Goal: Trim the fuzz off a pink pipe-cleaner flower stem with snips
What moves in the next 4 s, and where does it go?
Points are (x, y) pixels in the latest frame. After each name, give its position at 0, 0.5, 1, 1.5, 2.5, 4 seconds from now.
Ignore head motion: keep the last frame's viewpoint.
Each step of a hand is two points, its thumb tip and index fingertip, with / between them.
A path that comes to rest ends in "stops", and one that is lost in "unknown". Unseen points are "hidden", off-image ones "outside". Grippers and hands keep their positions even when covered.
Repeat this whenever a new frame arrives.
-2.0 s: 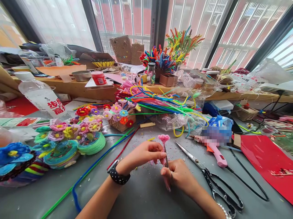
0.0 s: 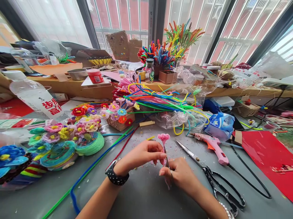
pink pipe-cleaner flower: (163, 139) (163, 139) (162, 138) (156, 128) (157, 127) (161, 127)
small silver snips: (167, 162) (167, 162) (168, 161) (178, 158) (170, 160) (160, 170)
left hand: (167, 156)/(163, 159) (168, 156)/(163, 159) (168, 155)/(164, 158) (163, 142)/(162, 147) (165, 143)/(165, 150) (163, 139)/(164, 143)
right hand: (158, 168)/(169, 185) (163, 165)/(171, 192) (164, 165)/(173, 193) (161, 167)/(162, 177) (161, 171)/(159, 186) (166, 198)/(146, 198)

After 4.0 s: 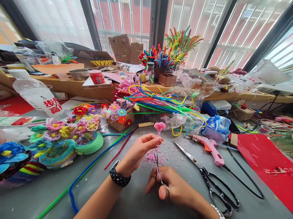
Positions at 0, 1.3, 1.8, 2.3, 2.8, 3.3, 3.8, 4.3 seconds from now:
pink pipe-cleaner flower: (160, 128) (156, 127) (155, 126) (150, 125) (149, 124) (154, 126) (157, 129) (155, 127)
small silver snips: (158, 168) (161, 165) (159, 165) (160, 162) (159, 163) (165, 157) (161, 160) (161, 160)
left hand: (161, 139)/(162, 143) (160, 137)/(160, 142) (157, 135)/(158, 138) (154, 133)/(155, 135) (152, 132)/(152, 134) (155, 135)/(156, 138) (159, 138)/(159, 140) (157, 137)/(158, 138)
right hand: (163, 194)/(144, 197) (159, 180)/(156, 197) (159, 180)/(154, 199) (157, 173)/(155, 195) (157, 171)/(158, 198) (169, 170)/(154, 189) (166, 176)/(152, 195) (159, 171)/(158, 192)

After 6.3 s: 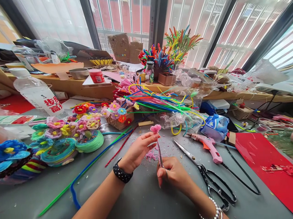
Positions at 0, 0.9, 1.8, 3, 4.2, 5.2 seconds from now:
pink pipe-cleaner flower: (156, 130) (147, 123) (141, 121) (150, 125) (158, 120) (164, 129)
small silver snips: (161, 159) (164, 151) (162, 155) (172, 149) (173, 148) (164, 155)
left hand: (158, 136)/(157, 136) (151, 129)/(152, 129) (145, 125)/(145, 125) (153, 130)/(154, 130) (163, 141)/(164, 135) (165, 152)/(159, 143)
right hand: (158, 170)/(158, 188) (160, 159)/(156, 178) (154, 161)/(160, 178) (158, 154)/(160, 158) (166, 150)/(159, 161) (158, 163)/(161, 180)

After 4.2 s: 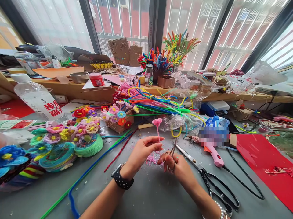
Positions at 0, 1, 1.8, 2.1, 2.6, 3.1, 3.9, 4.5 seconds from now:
pink pipe-cleaner flower: (157, 123) (164, 133) (166, 134) (164, 132) (167, 135) (164, 131) (168, 136) (162, 133)
small silver snips: (173, 152) (164, 159) (165, 161) (163, 159) (163, 159) (164, 158) (166, 162) (164, 158)
left hand: (163, 144)/(164, 139) (165, 156)/(158, 147) (166, 158)/(158, 148) (164, 156)/(157, 147) (164, 159)/(159, 148) (166, 156)/(159, 147) (166, 160)/(161, 149) (166, 157)/(160, 149)
right hand: (166, 154)/(159, 165) (158, 168)/(161, 186) (161, 169)/(157, 185) (157, 167)/(159, 184) (159, 167)/(157, 184) (159, 165)/(162, 186) (165, 166)/(156, 179) (160, 164)/(160, 187)

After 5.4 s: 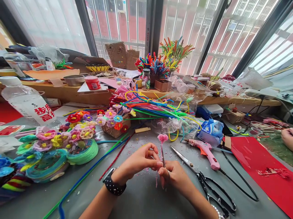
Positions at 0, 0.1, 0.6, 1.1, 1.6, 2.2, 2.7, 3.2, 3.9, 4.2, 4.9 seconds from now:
pink pipe-cleaner flower: (163, 139) (160, 139) (165, 141) (165, 140) (165, 140) (161, 141) (162, 143) (158, 148) (145, 137) (140, 133) (103, 88)
small silver snips: (163, 162) (163, 162) (164, 162) (165, 161) (164, 161) (163, 162) (164, 164) (163, 166) (165, 161) (169, 158) (169, 159)
left hand: (164, 165)/(157, 154) (164, 164)/(157, 154) (165, 165)/(157, 154) (165, 165)/(156, 154) (164, 166)/(156, 154) (163, 167)/(157, 158) (163, 158)/(161, 157) (163, 154)/(163, 151) (146, 140)/(144, 141) (141, 137)/(139, 139) (109, 93)/(107, 92)
right hand: (160, 169)/(161, 188) (158, 169)/(165, 190) (163, 169)/(161, 189) (164, 167)/(156, 180) (160, 167)/(158, 181) (157, 170)/(159, 185) (154, 170)/(164, 178) (152, 177)/(164, 176) (155, 168)/(163, 174) (161, 161)/(165, 165) (162, 162)/(166, 167)

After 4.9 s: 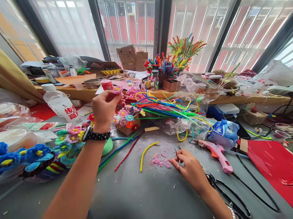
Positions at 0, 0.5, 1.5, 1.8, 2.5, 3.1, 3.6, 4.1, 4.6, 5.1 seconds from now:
pink pipe-cleaner flower: (118, 91) (129, 101) (126, 110) (126, 109) (126, 109) hidden hidden hidden hidden hidden
small silver snips: (178, 158) (174, 160) (172, 162) (172, 163) (173, 162) (157, 162) (135, 144) (136, 146) stops
left hand: (123, 95)/(121, 93) (133, 105)/(132, 105) (121, 113)/(124, 114) (121, 104)/(122, 103) (180, 173)/(181, 163) (166, 178)/(163, 157) (135, 152)/(134, 142) (152, 106)/(155, 100) (151, 115)/(152, 116) (158, 117)/(159, 118)
right hand: (171, 159)/(175, 165) (168, 163)/(173, 169) (167, 165)/(172, 173) (166, 165)/(171, 172) (166, 168)/(172, 182) (167, 169)/(165, 167) (177, 154)/(176, 161) (174, 157)/(173, 166) (171, 141)/(169, 142) (161, 109)/(159, 110)

